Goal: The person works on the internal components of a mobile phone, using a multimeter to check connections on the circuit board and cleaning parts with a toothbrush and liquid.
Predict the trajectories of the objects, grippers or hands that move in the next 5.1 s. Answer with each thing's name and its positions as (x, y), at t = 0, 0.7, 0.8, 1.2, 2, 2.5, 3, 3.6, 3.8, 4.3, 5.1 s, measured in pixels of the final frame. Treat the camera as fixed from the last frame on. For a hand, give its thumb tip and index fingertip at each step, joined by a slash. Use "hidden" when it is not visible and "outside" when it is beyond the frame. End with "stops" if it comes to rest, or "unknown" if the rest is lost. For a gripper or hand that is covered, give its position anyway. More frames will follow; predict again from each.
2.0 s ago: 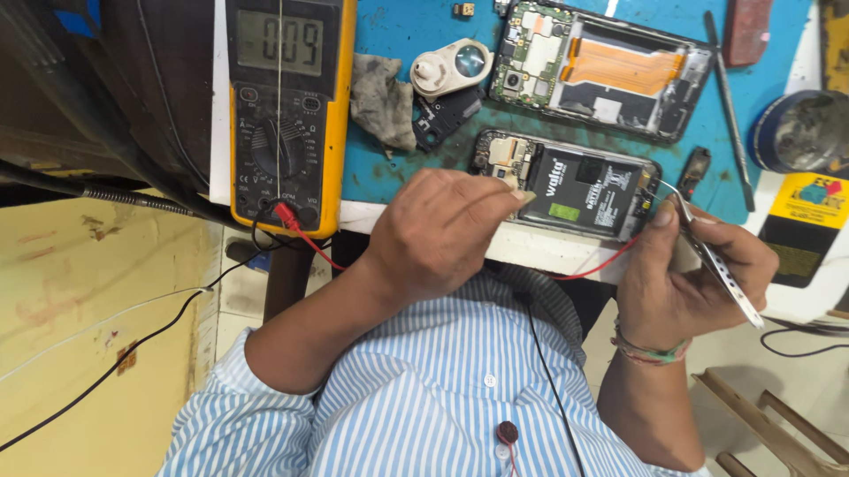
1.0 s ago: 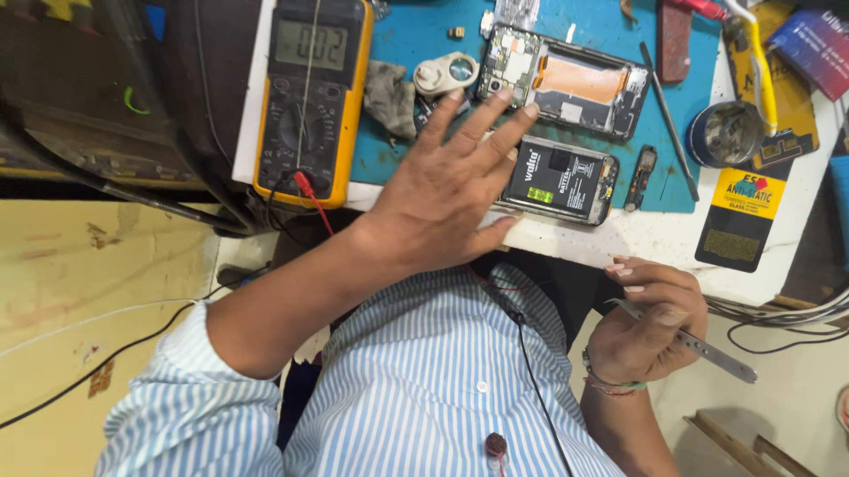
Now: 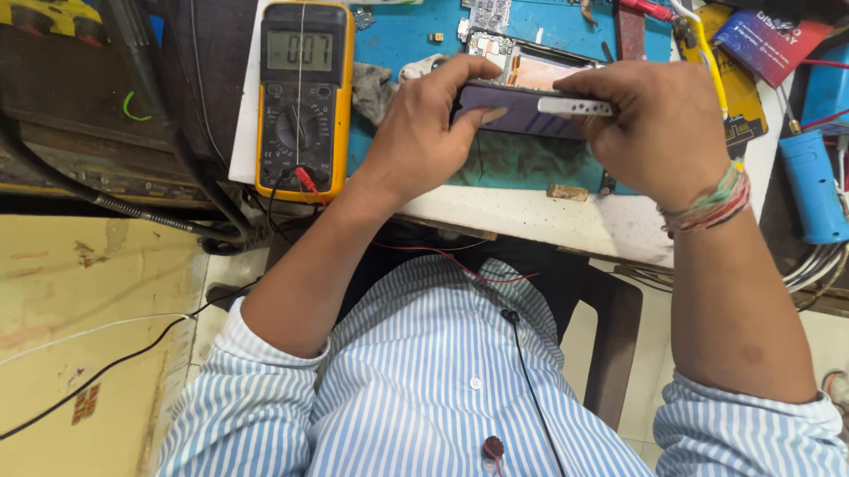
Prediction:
opened phone with black Walta battery: (533, 111) (516, 97) (514, 98) (514, 105) (515, 104) (519, 103) (520, 112) (514, 161) (510, 169) stops
metal tweezers: (578, 107) (601, 101) (592, 104) (570, 99) (573, 95) (571, 85) (580, 116) (543, 209) (600, 216) (635, 324) (598, 306)
red multimeter probe lead: (458, 262) (458, 262) (458, 262) (458, 262) (458, 262) (458, 262) (458, 262) (458, 262) (458, 262) (458, 262) (567, 287)
black multimeter probe lead: hidden hidden hidden hidden hidden hidden hidden hidden (490, 269) (506, 281) (531, 300)
left hand: (496, 109)/(496, 72) (436, 63)/(484, 65) (434, 65)/(481, 62) (438, 70)/(484, 66) (439, 75)/(486, 70) (437, 76)/(484, 65) (437, 76)/(484, 79) (464, 258)/(469, 250) (479, 280)/(490, 263) (525, 298)/(525, 275) (552, 309)/(549, 299)
right hand: (589, 116)/(570, 85) (564, 101)/(561, 89) (562, 98)/(562, 89) (544, 89)/(557, 89) (543, 96)/(565, 97) (527, 106)/(568, 92) (549, 129)/(563, 109) (537, 208)/(532, 180) (587, 202)/(590, 194) (623, 310)/(619, 299) (580, 296)/(588, 286)

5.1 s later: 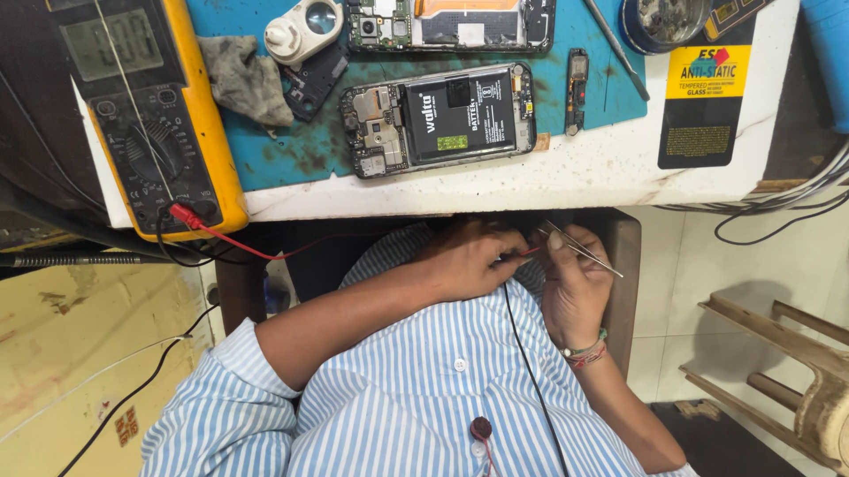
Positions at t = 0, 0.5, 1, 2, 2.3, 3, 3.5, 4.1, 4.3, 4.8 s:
metal tweezers: (581, 249) (596, 273) (659, 278) (604, 102) (601, 85) (594, 92) (595, 94) (601, 96) (600, 93) (594, 95)
red multimeter probe lead: (528, 252) (516, 263) (499, 255) (326, 36) (301, 7) (309, 50) (316, 68) (313, 41) (317, 51) (301, 59)
black multimeter probe lead: (504, 257) (499, 251) (457, 254) (362, 119) (364, 121) stops
left hand: (527, 264)/(525, 251) (493, 210)/(495, 196) (428, 265)/(458, 224) (369, 124)/(340, 149) (371, 131)/(341, 155) (377, 135)/(349, 149) (372, 126)/(349, 147) (375, 134)/(343, 154) (377, 135)/(349, 151) (377, 134)/(349, 150)
right hand: (559, 242)/(568, 227) (567, 257)/(580, 252) (632, 261)/(660, 259) (543, 86)/(579, 85) (540, 75)/(579, 70) (541, 91)/(577, 85) (550, 104)/(576, 95) (542, 95)/(575, 87) stops

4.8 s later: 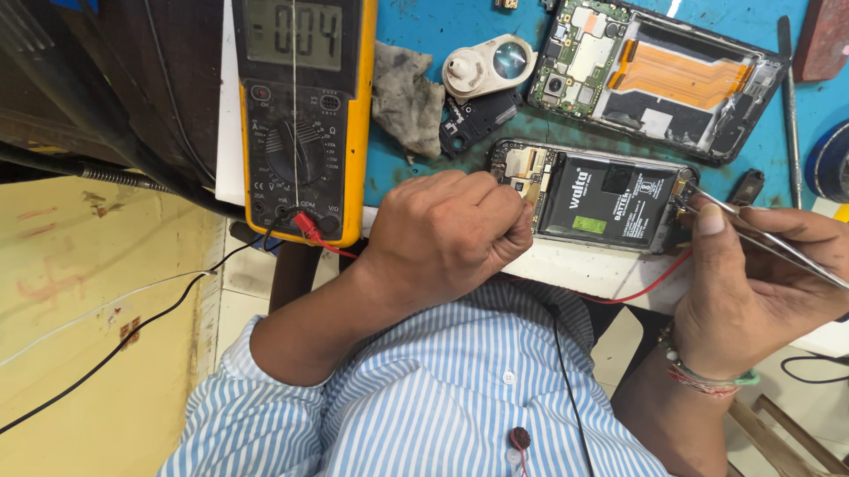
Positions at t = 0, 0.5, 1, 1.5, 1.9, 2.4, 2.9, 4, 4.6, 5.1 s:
metal tweezers: (776, 242) (680, 242) (649, 206) (646, 204) (643, 204) (645, 203) (644, 201) (694, 263) (703, 266) (709, 269)
red multimeter probe lead: (658, 280) (584, 282) (569, 265) (566, 262) (564, 263) (565, 263) (565, 263) (584, 286) (333, 252) (333, 252)
black multimeter probe lead: (527, 203) (527, 201) (522, 202) (521, 198) (520, 197) (521, 197) (522, 195) (502, 217) hidden hidden
left hand: (531, 214)/(494, 221) (529, 209)/(490, 222) (526, 212)/(488, 222) (527, 209)/(486, 220) (528, 208)/(487, 219) (526, 208)/(487, 217) (526, 204)/(487, 217) (507, 238)/(477, 244) (556, 301)/(530, 243) (551, 254)/(540, 134)
right hand: (712, 217)/(752, 225) (605, 215)/(650, 213) (570, 190)/(621, 184) (566, 191)/(616, 181) (565, 189)/(613, 181) (564, 186)/(612, 181) (565, 185)/(609, 185) (623, 240)/(677, 239) (779, 325)/(779, 305) (673, 257)/(666, 249)

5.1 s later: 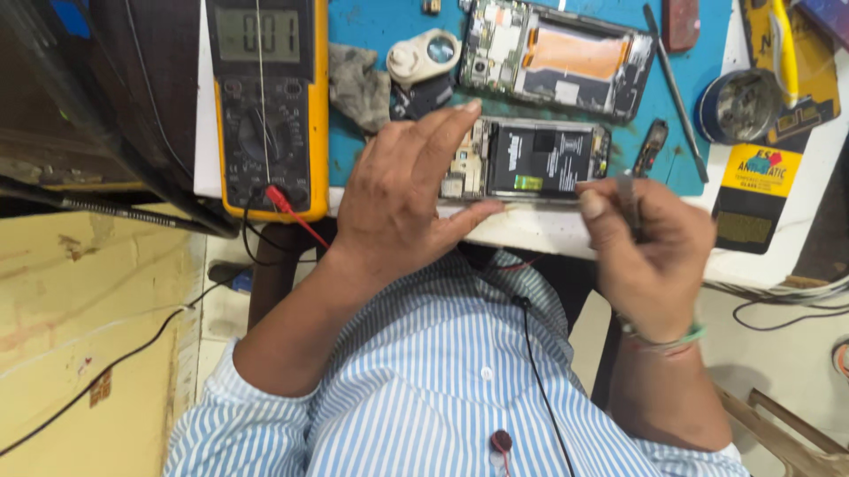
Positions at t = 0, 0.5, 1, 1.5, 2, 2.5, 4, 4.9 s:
opened phone with black Walta battery: (525, 159) (504, 172) (507, 172) (509, 171) (501, 172) (495, 175) (513, 154) (525, 155)
metal tweezers: (629, 207) (515, 135) (510, 121) (510, 114) (515, 130) (498, 136) (505, 248) (573, 273)
small phone circuit board: (464, 162) (464, 162) (464, 162) (464, 162) (464, 162) (464, 162) (464, 162) (485, 159)
left hand: (499, 213)/(467, 103) (497, 219)/(459, 88) (494, 214)/(453, 80) (493, 212)/(455, 86) (493, 211)/(447, 88) (492, 212)/(446, 89) (464, 211)/(438, 89) (455, 176)/(467, 134)
right hand: (599, 202)/(593, 197) (500, 150)/(507, 130) (501, 149)/(513, 117) (497, 141)/(496, 114) (502, 157)/(511, 130) (491, 162)/(503, 134) (497, 238)/(496, 226) (544, 242)/(546, 232)

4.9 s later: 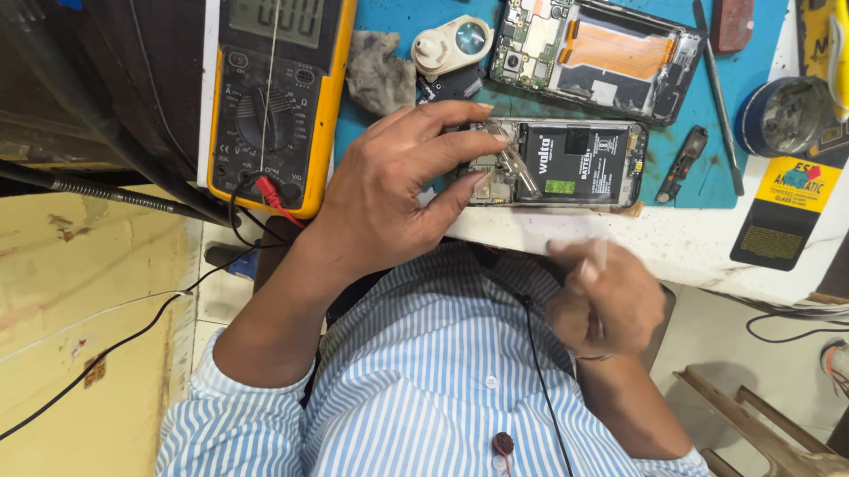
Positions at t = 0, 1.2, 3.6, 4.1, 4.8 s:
metal tweezers: (597, 291) (688, 147) hidden hidden hidden
small phone circuit board: (507, 162) (509, 169) (439, 138) (490, 123) (528, 127)
yellow spray can with red straw: hidden hidden outside (688, 243) (632, 231)
left hand: (478, 181)/(496, 137) (465, 205)/(497, 150) (455, 197)/(371, 139) (466, 217)/(403, 135) (473, 213)/(434, 130)
right hand: (565, 255)/(571, 247) (684, 153)/(677, 111) outside (595, 281)/(827, 226) (531, 265)/(689, 238)

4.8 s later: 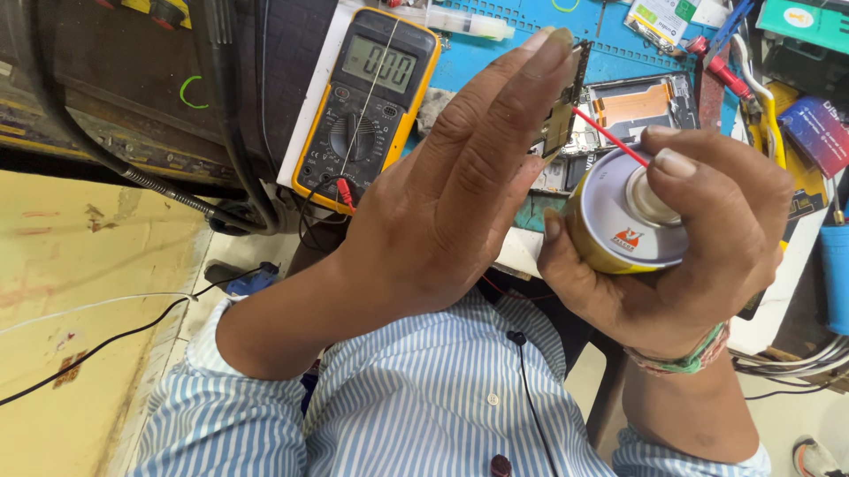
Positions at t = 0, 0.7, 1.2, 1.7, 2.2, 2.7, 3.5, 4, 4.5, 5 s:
opened phone with black Walta battery: (570, 172) (570, 172) (570, 172) (570, 172) (570, 172) (570, 172) (570, 172) (605, 97) (612, 106) (612, 106)
small phone circuit board: (562, 106) (393, 157) (438, 267) (502, 239) (539, 207) (558, 215) (556, 215) (559, 190) (553, 185) (550, 191)
yellow spray can with red straw: (631, 215) (676, 109) (496, 32) outside hidden hidden hidden hidden hidden hidden
yellow and white toothbrush: hidden hidden hidden hidden (831, 85) (600, 239) (589, 217) (631, 94) (596, 220) (589, 226)
phone frame with orange flex cable: (629, 114) (629, 114) (629, 114) (629, 114) (629, 114) (629, 114) (629, 114) (623, 76) (656, 91) (656, 91)
left hand: (513, 178)/(511, 79) (414, 207)/(341, 113) (434, 305)/(404, 224) (497, 279)/(473, 188) (547, 241)/(539, 161) (536, 223)/(538, 162) (533, 219)/(543, 159) (560, 200)/(577, 147) (546, 224)/(548, 149) (548, 225)/(546, 154)
right hand: (554, 220)/(669, 161) (571, 127)/(715, 28) unknown

